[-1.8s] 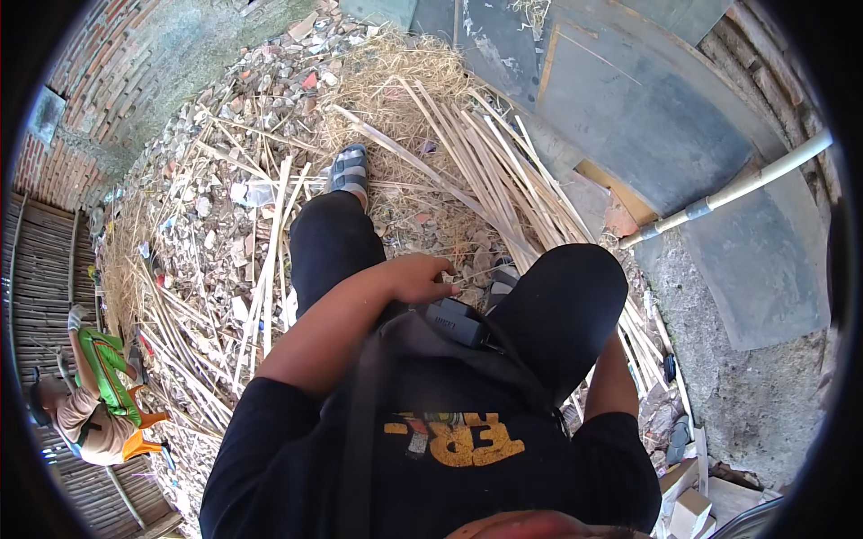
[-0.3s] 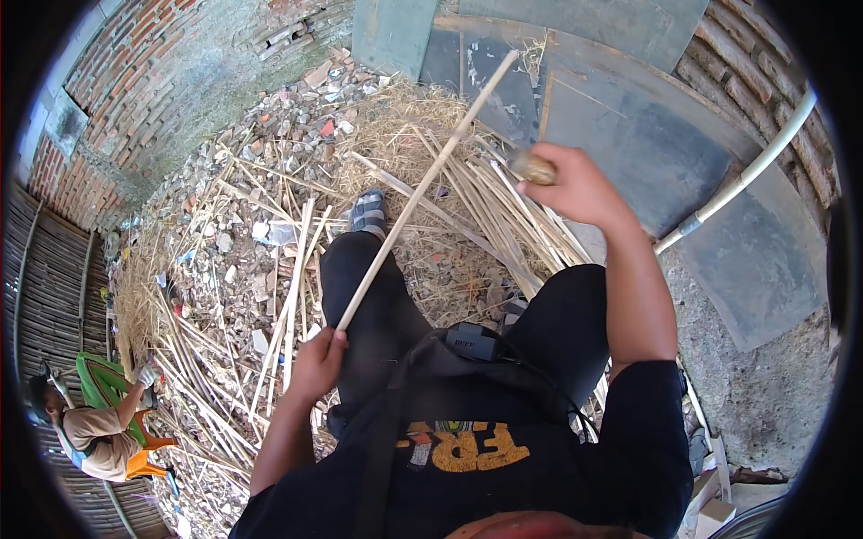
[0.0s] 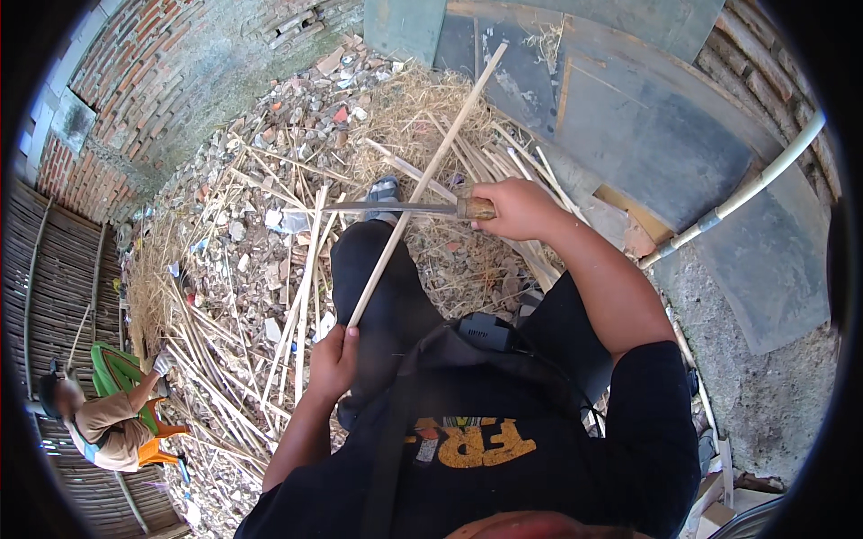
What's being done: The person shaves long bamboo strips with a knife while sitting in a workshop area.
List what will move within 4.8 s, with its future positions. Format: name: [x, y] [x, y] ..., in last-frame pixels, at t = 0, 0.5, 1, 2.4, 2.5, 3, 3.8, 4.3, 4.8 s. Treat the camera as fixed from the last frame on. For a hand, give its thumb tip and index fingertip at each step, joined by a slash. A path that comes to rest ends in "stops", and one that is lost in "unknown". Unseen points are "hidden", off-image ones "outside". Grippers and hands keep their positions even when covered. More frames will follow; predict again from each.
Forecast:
long thin bamboo strip: [425, 179] [431, 188] [428, 195] [444, 200] [443, 198] [451, 203] [452, 197] [440, 192] [446, 199]
wooden-handled knife: [405, 208] [418, 210] [411, 209] [412, 214] [443, 171] [485, 148] [420, 208] [447, 152] [420, 203]
right hand: [479, 227]/[482, 207] [498, 218]/[496, 204] [487, 225]/[487, 211] [487, 225]/[483, 215] [498, 207]/[496, 199] [519, 181]/[515, 169] [489, 217]/[488, 208] [508, 190]/[508, 172] [491, 217]/[489, 208]

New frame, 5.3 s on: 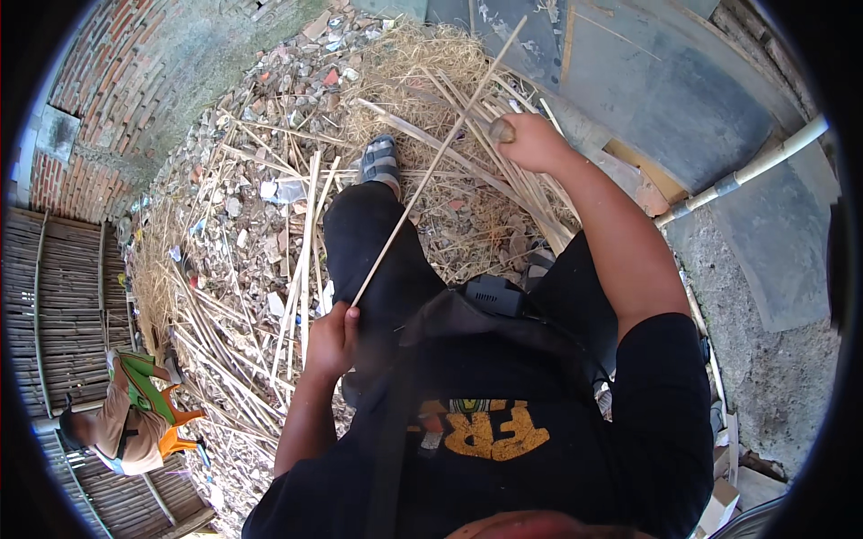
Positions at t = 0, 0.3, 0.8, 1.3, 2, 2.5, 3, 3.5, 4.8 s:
long thin bamboo strip: [437, 158] [440, 161] [435, 154] [440, 152] [440, 155] [450, 164] stops
wooden-handled knife: [460, 109] [399, 179] [410, 159] [411, 171] [438, 141] [435, 134] [430, 143] [436, 142] [468, 103]
right hand: [500, 152]/[500, 140] [485, 183]/[479, 175] [489, 174]/[486, 163] [493, 182]/[485, 171] [506, 172]/[511, 160] [507, 162]/[507, 151] [505, 170]/[504, 156] [510, 166]/[512, 156] [514, 147]/[515, 133]

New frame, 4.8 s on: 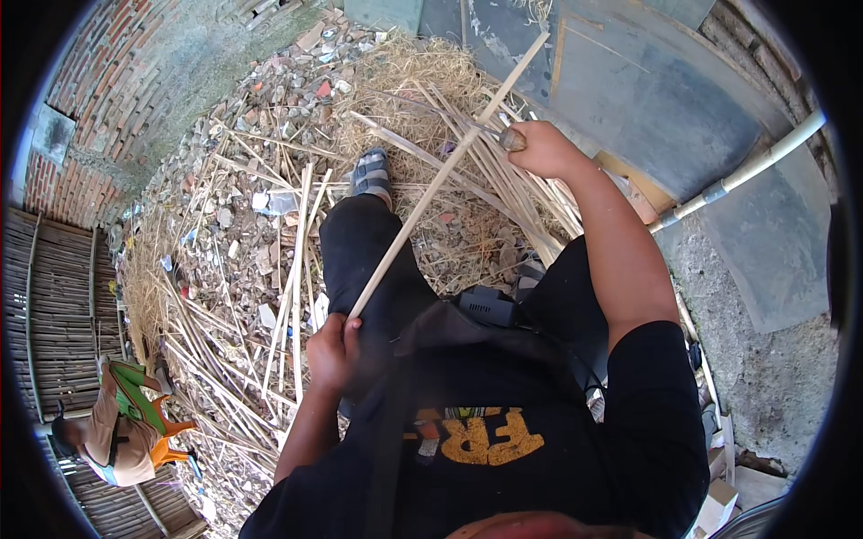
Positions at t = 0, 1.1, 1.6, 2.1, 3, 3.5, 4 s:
long thin bamboo strip: [445, 171] [445, 173] [424, 159] [427, 170] [456, 184] [448, 169] [444, 163]
wooden-handled knife: [462, 117] [462, 114] [432, 140] [413, 163] [411, 180] [442, 124] [445, 125]
right hand: [507, 161]/[508, 147] [512, 155]/[514, 134] [505, 167]/[510, 151] [499, 182]/[493, 167] [496, 190]/[488, 174] [504, 160]/[503, 147] [502, 163]/[499, 148]

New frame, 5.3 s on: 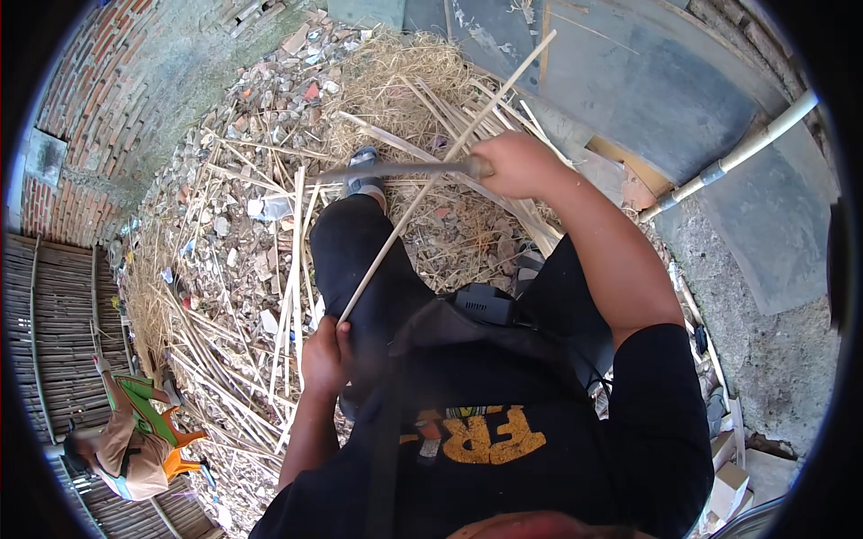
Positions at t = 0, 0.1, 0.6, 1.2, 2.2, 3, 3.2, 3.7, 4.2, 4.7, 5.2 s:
wooden-handled knife: [409, 168] [409, 170] [405, 172] [409, 160] [421, 141] [413, 151] [405, 164] [411, 151] [418, 136] [415, 139] [408, 157]

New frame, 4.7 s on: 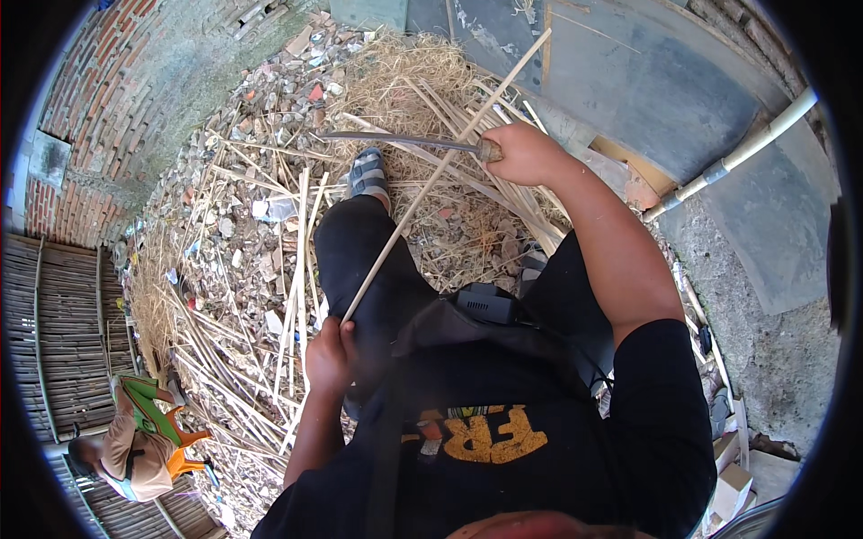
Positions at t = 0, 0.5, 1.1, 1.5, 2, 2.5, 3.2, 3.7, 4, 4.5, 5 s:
wooden-handled knife: [414, 140] [407, 157] [456, 108] [430, 155] [446, 121] [419, 146] [410, 163] [403, 172] [446, 123] [435, 132] [470, 112]
right hand: [490, 167]/[491, 153] [488, 172]/[486, 155] [498, 148]/[501, 136] [485, 185]/[485, 176] [492, 161]/[493, 144] [492, 176]/[492, 167] [492, 181]/[490, 172] [482, 188]/[485, 171] [510, 156]/[505, 143] [493, 170]/[501, 159] [502, 151]/[509, 130]

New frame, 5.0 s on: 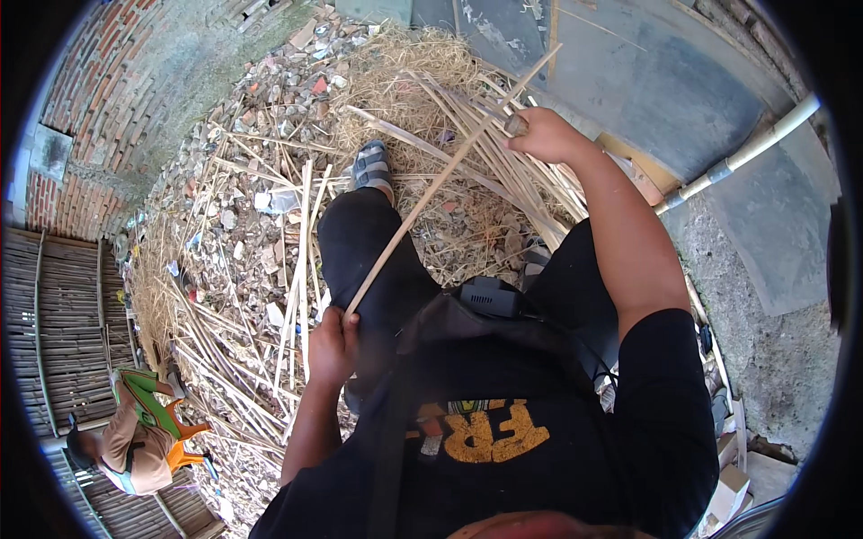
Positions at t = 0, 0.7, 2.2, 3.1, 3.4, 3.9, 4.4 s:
wooden-handled knife: [473, 106] [404, 182] [407, 170] [411, 174] [429, 127] [417, 149] [415, 157]
right hand: [505, 145]/[512, 125] [484, 181]/[487, 169] [495, 171]/[495, 160] [494, 175]/[494, 162] [499, 161]/[500, 152] [495, 170]/[491, 163] [497, 169]/[499, 160]

